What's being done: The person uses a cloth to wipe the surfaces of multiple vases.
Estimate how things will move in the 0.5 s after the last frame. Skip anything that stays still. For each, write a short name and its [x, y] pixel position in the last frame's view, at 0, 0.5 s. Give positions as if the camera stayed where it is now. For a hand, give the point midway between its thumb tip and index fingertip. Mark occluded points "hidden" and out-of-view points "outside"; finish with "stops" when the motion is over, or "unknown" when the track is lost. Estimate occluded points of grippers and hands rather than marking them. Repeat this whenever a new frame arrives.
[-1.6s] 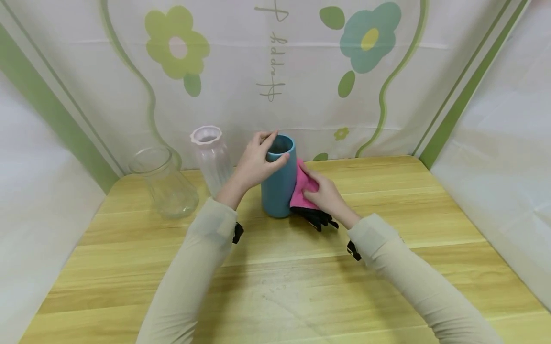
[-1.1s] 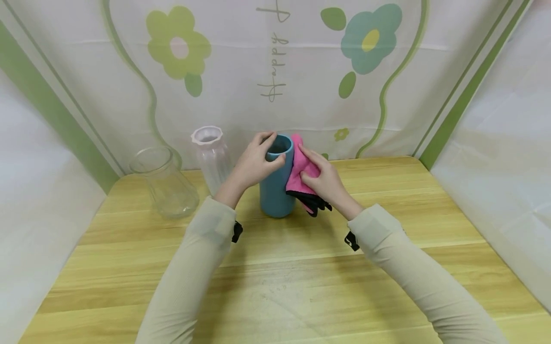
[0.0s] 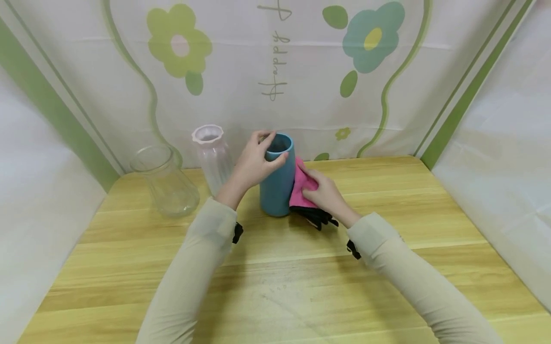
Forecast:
pink cloth with black edging: [306, 194] [303, 178]
right hand: [301, 176] [301, 162]

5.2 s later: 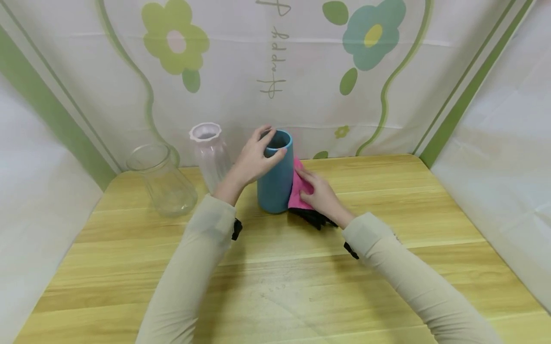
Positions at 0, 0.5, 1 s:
pink cloth with black edging: [304, 195] [304, 192] [301, 176]
right hand: [298, 179] [299, 176] [299, 160]

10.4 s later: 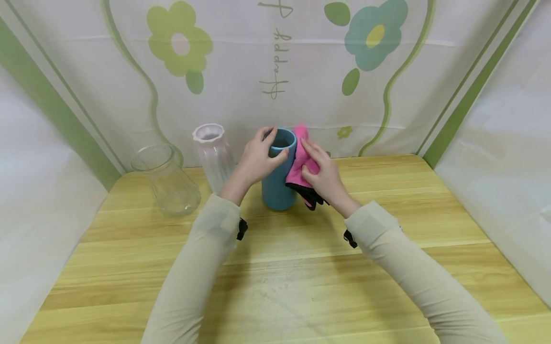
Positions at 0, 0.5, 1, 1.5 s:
pink cloth with black edging: [302, 168] [304, 196] [304, 185] [303, 166]
right hand: [302, 152] [301, 180] [302, 168] [303, 150]

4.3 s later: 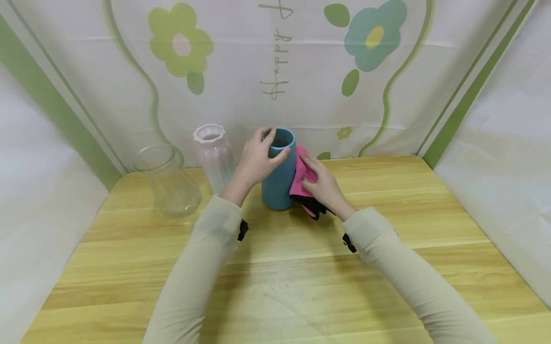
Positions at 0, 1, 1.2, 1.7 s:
right hand: [303, 166] [302, 172] [302, 179] [303, 170]

